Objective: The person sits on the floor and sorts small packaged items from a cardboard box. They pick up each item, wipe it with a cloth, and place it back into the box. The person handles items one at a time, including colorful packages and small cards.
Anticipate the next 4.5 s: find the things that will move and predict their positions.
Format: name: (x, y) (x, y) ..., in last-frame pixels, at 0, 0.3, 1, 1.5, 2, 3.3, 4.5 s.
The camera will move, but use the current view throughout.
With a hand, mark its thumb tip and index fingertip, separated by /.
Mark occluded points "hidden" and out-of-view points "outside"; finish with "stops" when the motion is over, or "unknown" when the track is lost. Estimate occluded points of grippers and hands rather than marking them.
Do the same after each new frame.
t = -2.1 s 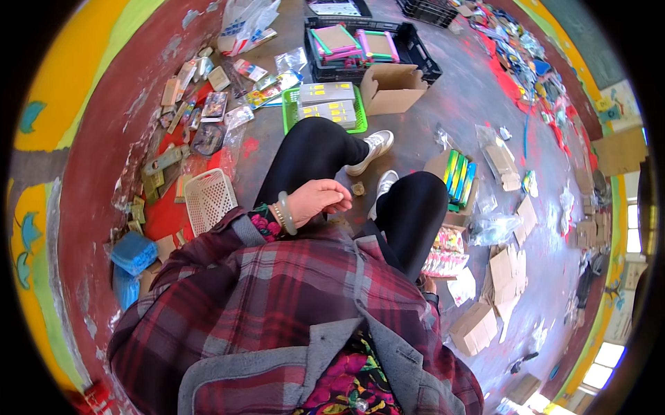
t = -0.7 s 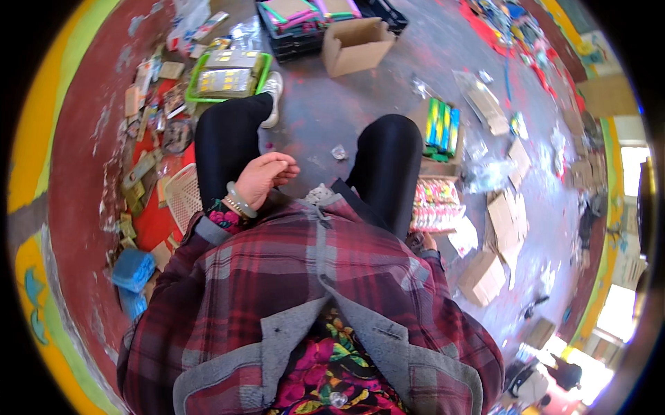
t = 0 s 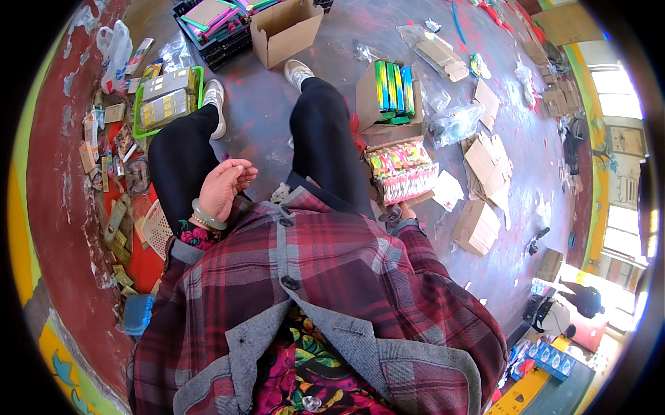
open brown cardboard box: (400, 172) (400, 173) (401, 219) (390, 214) (392, 221) (395, 193) (399, 205)
purple-grey cloth: (392, 217) (394, 216) (403, 237) (384, 214) (395, 257) (399, 207) (412, 237)
pile of colorful packets: (402, 171) (403, 171) (386, 189) (367, 166) stops
right hand: (392, 207)/(393, 209) (392, 208)/(397, 207) (401, 224)/(404, 224) (390, 202)/(392, 198) (389, 256)/(389, 259) (405, 199)/(409, 195) (416, 217)/(410, 218)

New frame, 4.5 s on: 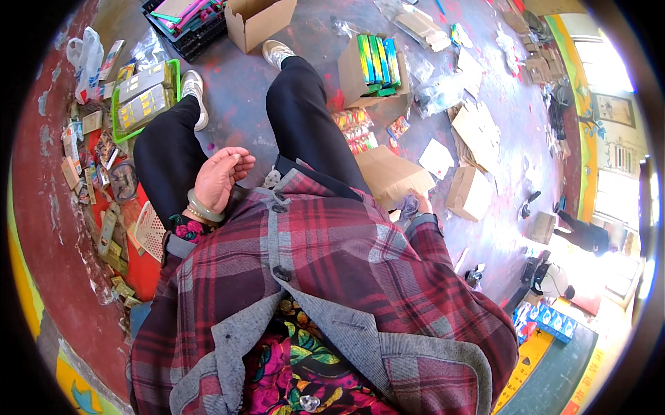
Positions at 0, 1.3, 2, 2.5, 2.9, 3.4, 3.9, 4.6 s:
open brown cardboard box: (393, 176) (395, 182) (391, 183) (395, 186) (406, 195) (419, 194) (433, 193) (348, 14)
purple-grey cloth: (408, 207) (407, 220) (399, 218) (402, 221) (421, 224) (444, 215) (465, 208) hidden
left hand: (234, 156)/(244, 152) (237, 154)/(246, 152) (234, 156)/(244, 154) (236, 155)/(244, 153) (234, 155)/(243, 153) (231, 155)/(242, 152) (234, 153)/(244, 150) (158, 128)/(182, 104)
right hand: (411, 187)/(405, 189) (406, 204)/(407, 209) (403, 195)/(399, 202) (404, 204)/(407, 210) (420, 203)/(423, 215) (440, 192)/(436, 202) (458, 186)/(461, 195) (435, 52)/(395, 38)

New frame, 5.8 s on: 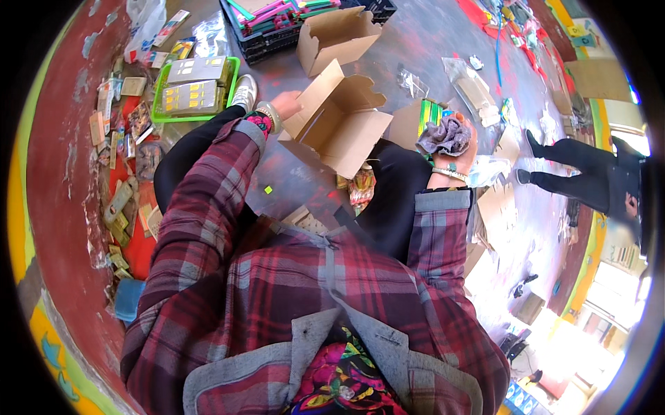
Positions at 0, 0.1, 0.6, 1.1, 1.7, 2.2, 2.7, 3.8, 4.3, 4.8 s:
open brown cardboard box: (338, 121) (336, 120) (333, 117) (339, 121) (348, 133) stops
purple-grey cloth: (445, 137) (446, 140) (449, 172) (466, 245) (403, 256) hidden hidden hidden hidden hidden
pink and white plastic packet: hidden hidden hidden hidden hidden hidden hidden (394, 243) (397, 235) (440, 247)
left hand: (300, 106)/(305, 100) (298, 107)/(302, 102) (305, 95)/(307, 89) (341, 82)/(335, 76) (301, 157)/(303, 150) (296, 168)/(294, 164) (302, 170)/(300, 165) (310, 175)/(308, 171) (312, 178)/(310, 173) (334, 170)/(329, 164)
right hand: (467, 120)/(460, 115) (467, 121)/(460, 117) (473, 158)/(466, 153) (489, 235)/(485, 229) (401, 252)/(399, 253) (372, 250)/(372, 244) (381, 237)/(380, 240) (385, 259)/(395, 256) (374, 262)/(381, 253) (431, 261)/(432, 256)

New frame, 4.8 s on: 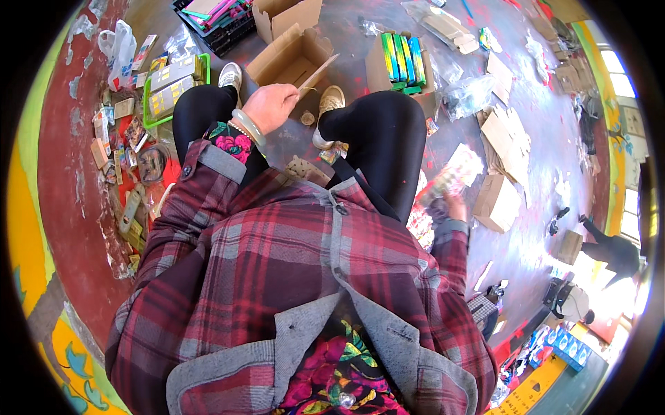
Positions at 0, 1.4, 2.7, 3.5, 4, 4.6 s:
open brown cardboard box: (292, 64) (292, 64) (292, 64) (345, 75) (341, 80) (332, 80)
purple-grey cloth: hidden (325, 96) hidden hidden hidden (419, 118)
pink and white plastic packet: (452, 176) (359, 64) (269, 25) (275, 33) (283, 41) (319, 98)
left hand: (295, 96)/(293, 95) (330, 49)/(374, 62) outside (252, 6)/(296, 2) (257, 14)/(300, 14) (314, 76)/(331, 80)
right hand: (446, 193)/(446, 188) (317, 125)/(313, 90) (377, 90)/(368, 77) (352, 105)/(352, 109) (345, 104)/(347, 94) (438, 107)/(422, 98)

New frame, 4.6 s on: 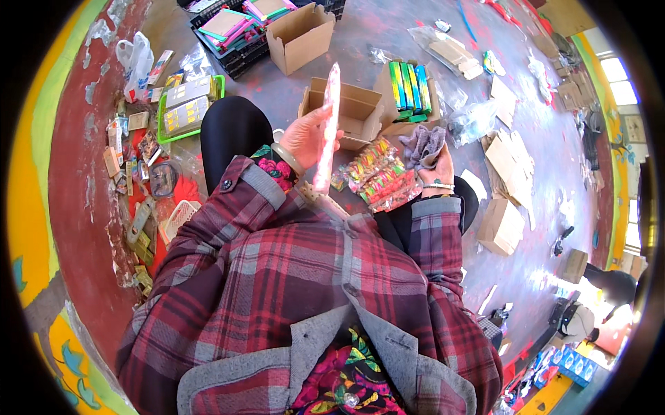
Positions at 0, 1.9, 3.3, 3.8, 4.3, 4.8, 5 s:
open brown cardboard box: (346, 112) (346, 112) (346, 112) (346, 112) (337, 109) (329, 106) (330, 107)
purple-grey cloth: (422, 146) (419, 119) (423, 156) (420, 160) (412, 160) stops
pink and white plastic packet: (328, 129) (346, 155) (330, 126) (332, 121) (330, 118) (322, 111) (322, 112)
left hand: (324, 108)/(339, 111) (339, 117)/(362, 127) (326, 134)/(319, 128) (330, 129)/(328, 127) (344, 128)/(343, 125) (320, 107)/(321, 102) (326, 107)/(324, 105)
right hand: (440, 135)/(425, 127) (424, 112)/(419, 99) (435, 155)/(426, 142) (432, 164)/(423, 150) (425, 163)/(415, 149) stops

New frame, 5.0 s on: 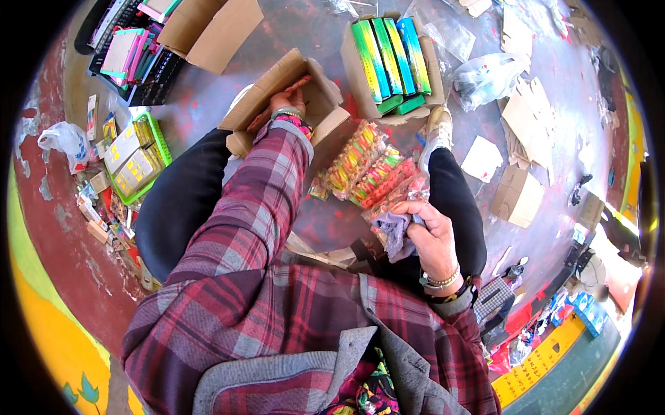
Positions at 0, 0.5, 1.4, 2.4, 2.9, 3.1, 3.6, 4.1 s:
open brown cardboard box: (286, 104) (279, 110) (281, 118) stops
purple-grey cloth: (396, 232) (409, 229) (455, 229) (468, 210) (351, 218) (299, 239) (303, 303) (388, 221)
yellow and orange plastic packet: (353, 159) (353, 159) (355, 150) (369, 177) (321, 208) (309, 191) (250, 158) (298, 194)
left hand: (286, 90)/(285, 85) (332, 93)/(320, 94) (357, 179)/(344, 145) (337, 218)/(375, 191) (280, 225)/(326, 198) (262, 194)/(300, 171) (189, 193)/(260, 159) (263, 226)/(308, 191)
right hand: (414, 228)/(398, 212) (431, 224)/(421, 209) (476, 223)/(480, 207) (494, 219)/(503, 192) (371, 206)/(349, 191) (331, 251)/(291, 251) (320, 290)/(297, 294) (399, 221)/(403, 198)

